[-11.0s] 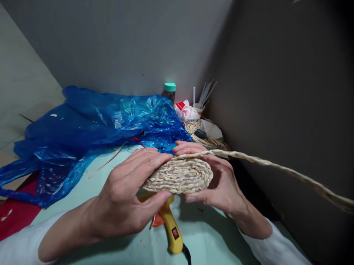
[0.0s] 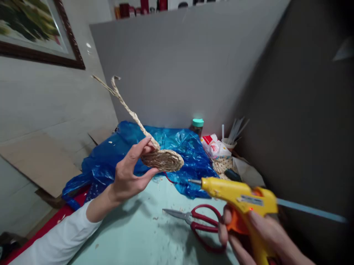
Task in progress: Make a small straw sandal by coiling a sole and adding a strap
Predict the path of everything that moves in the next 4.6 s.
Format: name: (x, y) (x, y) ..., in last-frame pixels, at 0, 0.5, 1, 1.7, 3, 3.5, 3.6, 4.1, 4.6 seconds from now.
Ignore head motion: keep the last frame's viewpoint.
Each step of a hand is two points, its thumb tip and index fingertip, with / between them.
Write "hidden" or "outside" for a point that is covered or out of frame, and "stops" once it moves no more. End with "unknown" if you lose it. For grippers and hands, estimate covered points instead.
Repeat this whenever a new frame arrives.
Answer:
coiled straw sole with braided tail: (163, 160) (162, 163) (180, 196) (200, 242) (195, 224) (191, 212) (190, 210) (188, 204) (193, 208)
left hand: (157, 168)/(148, 139) (158, 170)/(158, 147) (168, 197)/(184, 175) (181, 235)/(208, 217) (178, 221)/(200, 202) (177, 214)/(194, 193) (176, 213)/(194, 193) (178, 211)/(189, 189) (186, 218)/(194, 190)

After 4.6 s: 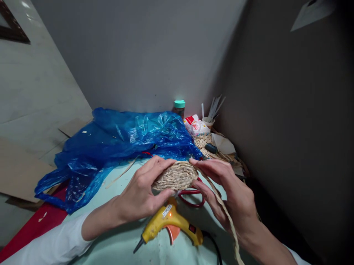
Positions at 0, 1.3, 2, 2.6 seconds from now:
coiled straw sole with braided tail: (176, 177) (177, 185) (169, 209) (169, 206)
left hand: (171, 187)/(176, 163) (179, 192)/(180, 167) (181, 190)/(183, 183) (177, 184)/(181, 175)
right hand: (197, 181)/(196, 165) (194, 188)/(199, 165) (189, 210)/(191, 174) (199, 178)/(195, 176)

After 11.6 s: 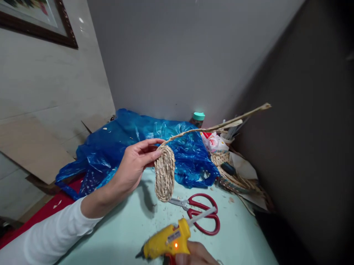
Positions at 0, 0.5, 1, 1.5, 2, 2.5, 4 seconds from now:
coiled straw sole with braided tail: (164, 173) (183, 221) (186, 228) (181, 222) (180, 222) (179, 221) (183, 242)
left hand: (166, 150)/(165, 142) (189, 190)/(194, 181) (193, 201)/(199, 192) (191, 200)/(196, 190) (191, 197)/(188, 187) (188, 195)/(183, 183) (185, 198)/(181, 188)

